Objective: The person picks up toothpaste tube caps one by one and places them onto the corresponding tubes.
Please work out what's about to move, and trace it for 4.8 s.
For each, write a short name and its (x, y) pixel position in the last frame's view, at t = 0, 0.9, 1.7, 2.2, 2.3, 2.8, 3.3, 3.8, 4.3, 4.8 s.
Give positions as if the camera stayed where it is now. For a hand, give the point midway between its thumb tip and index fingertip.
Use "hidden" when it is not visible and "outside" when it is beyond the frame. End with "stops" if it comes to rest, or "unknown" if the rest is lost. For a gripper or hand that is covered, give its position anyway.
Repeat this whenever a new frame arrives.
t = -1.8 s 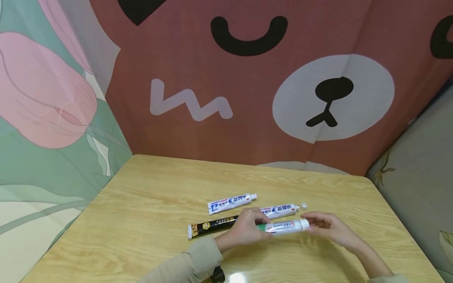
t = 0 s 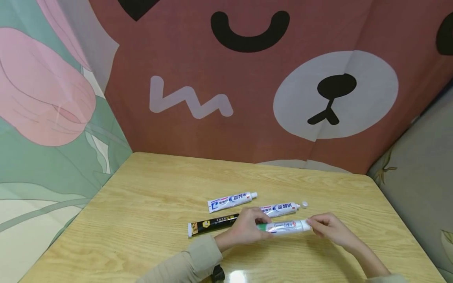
green and silver toothpaste tube: (273, 229) (272, 227) (274, 227) (275, 231) (275, 233) (273, 238) stops
large white cap: (306, 226) (304, 224) (306, 223) (305, 226) (305, 225) (304, 231) (303, 235) stops
left hand: (275, 233) (274, 232) (276, 232) (277, 237) (277, 238) (270, 242) (267, 243) (267, 239) (274, 214) (277, 203)
right hand: (314, 228) (308, 224) (308, 222) (308, 224) (307, 224) (306, 229) (304, 234) (303, 234) (308, 214) (307, 202)

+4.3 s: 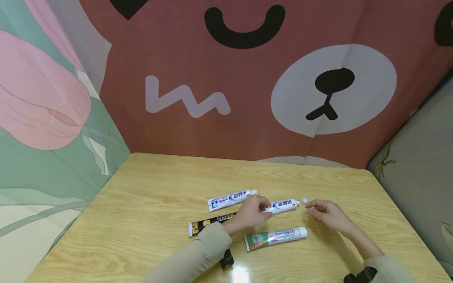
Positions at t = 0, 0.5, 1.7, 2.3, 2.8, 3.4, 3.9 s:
left hand: (274, 211) (277, 200) (281, 208) (278, 211) (279, 211) (281, 206) (281, 203)
right hand: (309, 210) (308, 198) (304, 201) (305, 203) (306, 203) (309, 200) (307, 199)

